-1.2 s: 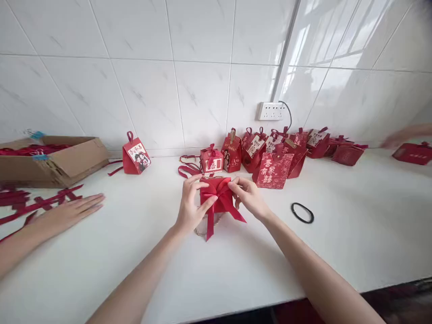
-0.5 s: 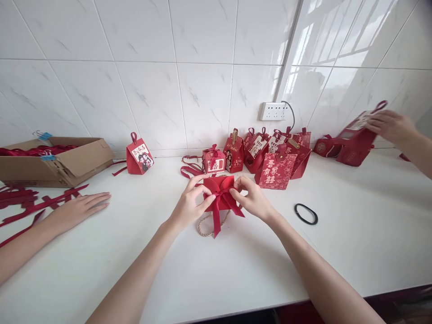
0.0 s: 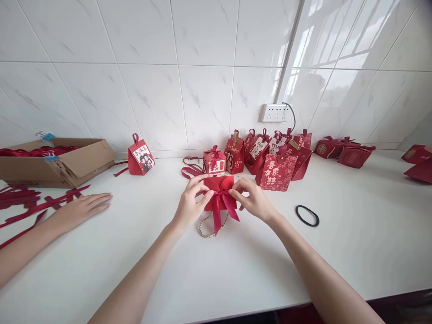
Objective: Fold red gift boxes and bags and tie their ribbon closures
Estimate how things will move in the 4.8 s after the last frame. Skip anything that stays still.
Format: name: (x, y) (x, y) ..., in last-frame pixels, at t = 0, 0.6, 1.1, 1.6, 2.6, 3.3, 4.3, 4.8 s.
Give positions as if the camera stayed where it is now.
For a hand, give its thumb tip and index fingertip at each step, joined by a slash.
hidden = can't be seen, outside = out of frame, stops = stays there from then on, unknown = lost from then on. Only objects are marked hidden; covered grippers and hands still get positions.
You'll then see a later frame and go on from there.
red gift box with ribbon bow and rope handle: (220, 193) (218, 190) (218, 190) (217, 189) (215, 195) (209, 192) (214, 189) (210, 191)
left hand: (211, 191)/(210, 195) (206, 187)/(205, 193) (205, 186)/(204, 193) (213, 191)/(202, 196) (219, 196)/(199, 182) (211, 188)/(194, 181) (213, 188)/(194, 180) unknown
right hand: (230, 190)/(234, 196) (231, 190)/(236, 194) (235, 186)/(240, 180) (231, 184)/(235, 183) (218, 209)/(231, 212) (219, 210)/(229, 210) (215, 225)/(221, 232) (218, 213)/(227, 221)

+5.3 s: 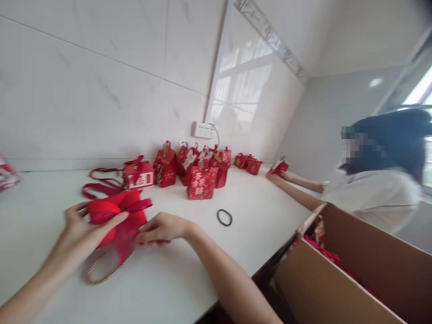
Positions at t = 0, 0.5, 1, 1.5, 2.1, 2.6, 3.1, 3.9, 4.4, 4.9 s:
red gift box with ribbon bow and rope handle: (119, 217) (126, 219) (130, 213) (129, 214) (129, 215) (137, 218) (136, 219) (279, 271) (338, 276) (374, 279)
left hand: (128, 208)/(98, 204) (128, 217)/(103, 207) (116, 214)/(114, 210) (107, 208)/(99, 223) (105, 210)/(99, 225) (116, 214)/(108, 227) (114, 213)/(106, 226) (149, 240)/(153, 245) (304, 243)/(298, 224) (300, 230)/(298, 218)
right hand: (135, 244)/(138, 248) (146, 203)/(155, 213) (151, 200)/(162, 206) (150, 201)/(160, 207) (153, 198)/(161, 206) (134, 218)/(149, 197) (144, 244)/(147, 192) outside/(306, 240) unknown

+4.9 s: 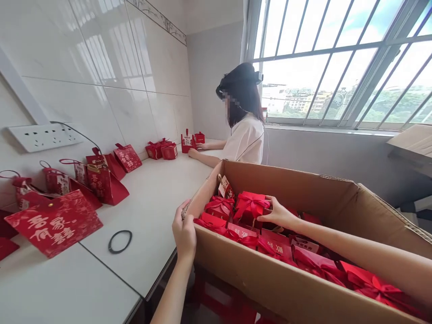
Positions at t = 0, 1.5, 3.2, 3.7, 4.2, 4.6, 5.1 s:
red gift box with ribbon bow and rope handle: (252, 207) (245, 218) hidden hidden hidden hidden hidden
left hand: (190, 216)/(190, 202) (189, 216)/(190, 204) (184, 222)/(186, 213) outside unknown
right hand: (257, 217)/(262, 197) (226, 202)/(231, 199) unknown

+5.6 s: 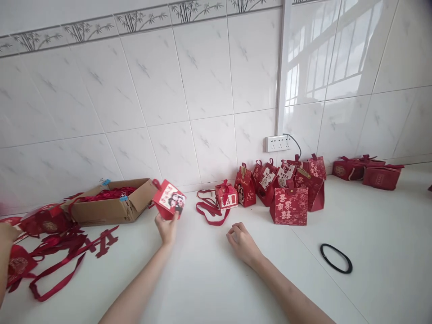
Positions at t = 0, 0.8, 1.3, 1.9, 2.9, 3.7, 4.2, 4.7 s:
red gift bag with cartoon wedding couple: (180, 206) (231, 232) (236, 245) (241, 248) (233, 217) (239, 247) stops
right hand: (230, 234)/(228, 237) (240, 226)/(234, 223) (244, 220)/(241, 216) (241, 221)/(243, 223) (230, 234)/(240, 211) (240, 236)/(240, 240) (238, 228)/(240, 226) (236, 230)/(235, 231)

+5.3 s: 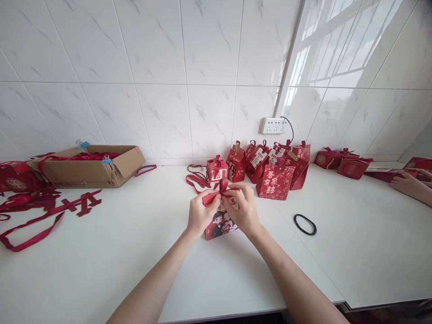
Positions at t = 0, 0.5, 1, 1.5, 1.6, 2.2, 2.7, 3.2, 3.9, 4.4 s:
right hand: (225, 195)/(224, 194) (225, 196)/(224, 194) (226, 195)/(223, 195) (227, 195)/(224, 195) (228, 195)/(226, 194) (230, 193)/(237, 205) (227, 195)/(228, 198) (227, 195)/(228, 199) (227, 194)/(226, 198) (226, 195)/(225, 197)

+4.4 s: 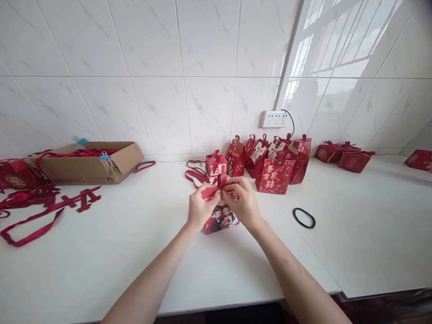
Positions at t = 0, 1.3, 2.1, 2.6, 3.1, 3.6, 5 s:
right hand: (224, 189)/(222, 192) (229, 187)/(224, 183) (227, 189)/(225, 192) stops

